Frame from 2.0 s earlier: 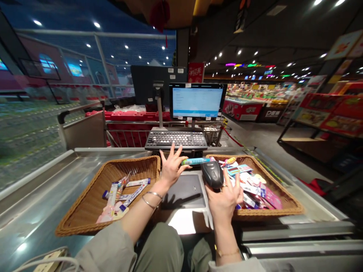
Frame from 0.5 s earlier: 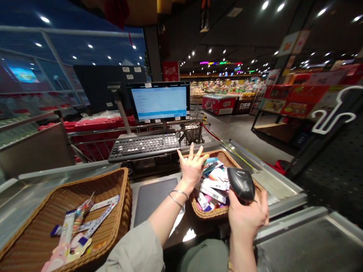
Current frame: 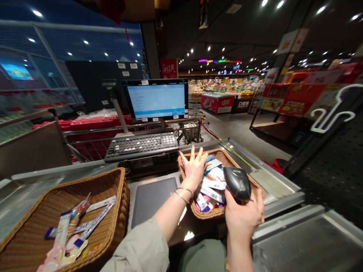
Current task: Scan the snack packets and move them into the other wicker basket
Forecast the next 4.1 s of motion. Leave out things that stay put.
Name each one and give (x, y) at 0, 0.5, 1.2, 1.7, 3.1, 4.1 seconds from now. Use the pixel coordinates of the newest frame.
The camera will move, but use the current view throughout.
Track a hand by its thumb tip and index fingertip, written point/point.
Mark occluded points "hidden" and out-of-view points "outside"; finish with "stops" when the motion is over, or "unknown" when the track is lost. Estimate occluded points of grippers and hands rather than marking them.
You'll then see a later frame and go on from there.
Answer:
black barcode scanner: (238, 184) (225, 181) (171, 184) (151, 189) (152, 189) (154, 188)
blue candy tube: (210, 159) (202, 165) stops
pale yellow lollipop packet: (76, 247) (76, 247) (76, 247) hidden (71, 255) (99, 216)
left hand: (209, 163)/(209, 155) (194, 172)/(189, 159) (138, 195)/(131, 179) (89, 202)/(88, 188) outside/(53, 269) (99, 230)/(97, 222)
right hand: (228, 187)/(239, 186) (216, 186)/(228, 183) (164, 194)/(176, 182) (144, 199)/(155, 187) (144, 199)/(156, 188) (147, 198)/(157, 186)

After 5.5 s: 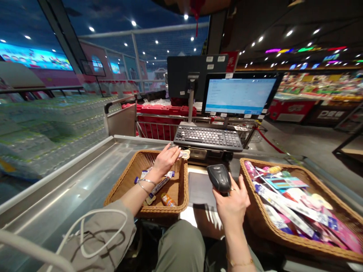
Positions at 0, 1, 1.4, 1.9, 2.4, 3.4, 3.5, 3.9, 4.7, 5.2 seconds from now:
black barcode scanner: (220, 178) (219, 179) (219, 179) (229, 179) (253, 184) (321, 206) (332, 209) (361, 224) (353, 219) (294, 196)
pale yellow lollipop packet: (183, 154) (202, 158) (203, 157) (208, 158) (225, 158) (271, 172) (278, 175) (294, 183) (297, 192) (297, 192)
left hand: (179, 157)/(182, 150) (199, 161)/(202, 154) (200, 160)/(203, 153) (205, 161)/(207, 153) (221, 163)/(225, 154) (268, 176)/(269, 167) (274, 178)/(276, 170) (290, 185)/(294, 177) (299, 194)/(297, 169) (241, 184)/(239, 161)
right hand: (217, 185)/(222, 177) (216, 186)/(220, 181) (215, 188)/(220, 181) (227, 186)/(235, 179) (248, 191)/(260, 183) (302, 205)/(329, 209) (310, 209)/(329, 214) (333, 219)/(344, 228) (328, 217)/(338, 227) (278, 198)/(291, 201)

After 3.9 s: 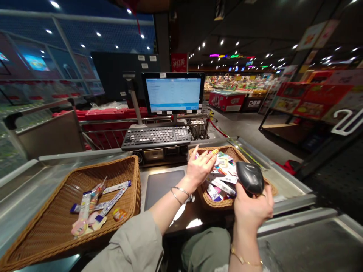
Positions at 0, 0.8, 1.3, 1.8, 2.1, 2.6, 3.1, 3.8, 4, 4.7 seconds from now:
black barcode scanner: (250, 178) (247, 177) (215, 173) (176, 174) (168, 176) (165, 175) (168, 176) (170, 176) stops
pale yellow lollipop packet: (220, 162) (225, 168) stops
orange candy tube: (120, 215) (120, 215) (120, 215) (120, 215) (120, 215) (122, 220) (121, 208) (119, 201) (119, 201) (115, 197)
left hand: (216, 165)/(218, 157) (224, 169)/(221, 150) (184, 176)/(180, 155) (127, 180)/(128, 167) (122, 196)/(127, 181) (118, 222)/(126, 217) (119, 210)/(120, 204) (122, 203)/(119, 199) (124, 201)/(119, 201) (120, 191)/(114, 194)
right hand: (238, 181)/(244, 184) (236, 180)/(242, 185) (205, 179)/(215, 177) (171, 183)/(180, 175) (164, 184)/(172, 176) (160, 183)/(168, 177) (163, 184)/(170, 179) (165, 184)/(172, 179) stops

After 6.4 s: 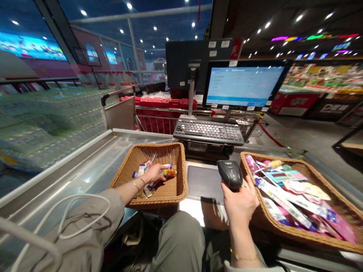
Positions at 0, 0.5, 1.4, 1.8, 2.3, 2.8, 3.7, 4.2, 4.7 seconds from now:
black barcode scanner: (230, 175) (230, 175) (230, 174) (232, 176) (230, 176) (230, 176) (260, 174) (352, 178) outside
orange candy tube: (168, 173) (168, 164) (205, 150) (216, 151) (218, 151) (219, 152) (236, 152) (280, 163) (312, 172)
left hand: (165, 180)/(168, 169) (167, 168)/(166, 161) (202, 157)/(201, 146) (213, 158)/(213, 148) (214, 159)/(215, 148) (215, 159)/(216, 147) (234, 160)/(235, 147) (279, 170)/(281, 159) (314, 176)/(322, 166)
right hand: (225, 180)/(231, 178) (226, 181)/(231, 178) (228, 183)/(233, 176) (230, 183)/(235, 178) (229, 184)/(233, 180) (230, 184)/(232, 178) (254, 180)/(261, 176) (337, 182)/(348, 184) outside

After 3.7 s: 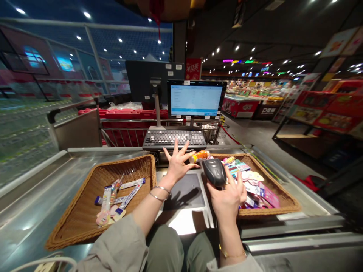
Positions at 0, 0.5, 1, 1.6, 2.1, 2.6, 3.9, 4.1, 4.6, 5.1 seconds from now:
black barcode scanner: (214, 173) (266, 164) (288, 168) (256, 157) (183, 159) (172, 163) (171, 167) stops
orange candy tube: (200, 156) (231, 160) (252, 163) (229, 161) stops
white and blue snack stick packet: (106, 199) (106, 199) (106, 199) (106, 199) (106, 199) (106, 199) (129, 188) (136, 192) (138, 197) (143, 188)
left hand: (197, 164)/(196, 153) (229, 166)/(229, 157) (251, 166)/(255, 158) (205, 160)/(204, 149) (143, 186)/(150, 170) (156, 196)/(164, 182) (127, 174)/(126, 174) (130, 181)/(130, 180) (133, 196)/(136, 196) (137, 190)/(140, 188)
right hand: (211, 179)/(216, 175) (259, 168)/(266, 168) (281, 172)/(288, 172) (249, 164)/(255, 163) (183, 166)/(187, 161) (172, 171)/(176, 165) (171, 174)/(174, 167) (171, 174)/(174, 168) (172, 174)/(175, 168) (174, 175)/(176, 170)

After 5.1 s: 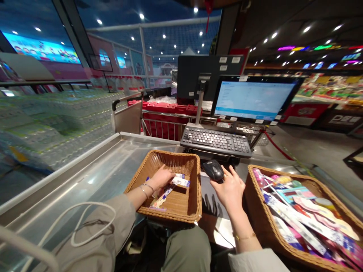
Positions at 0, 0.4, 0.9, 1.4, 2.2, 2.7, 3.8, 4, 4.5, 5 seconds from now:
black barcode scanner: (213, 170) (213, 172) (214, 173) (216, 175) (222, 176) (234, 179) (345, 212) outside outside outside
white and blue snack stick packet: (179, 181) (182, 166) (191, 159) (202, 159) (209, 159) (220, 160) (282, 192) (288, 197) (296, 218) (296, 218)
left hand: (171, 180)/(173, 179) (173, 167)/(179, 163) (183, 160)/(188, 155) (194, 159)/(198, 154) (201, 159)/(206, 155) (212, 160)/(216, 155) (269, 184)/(275, 183) (279, 189)/(286, 189) (294, 190)/(311, 191) (259, 185)/(269, 178)
right hand: (213, 178)/(215, 174) (215, 180)/(216, 176) (216, 183)/(217, 179) (218, 185)/(220, 181) (224, 187)/(224, 182) (235, 188)/(236, 182) (335, 220)/(342, 221) (351, 228)/(358, 230) outside (350, 228)/(356, 228)

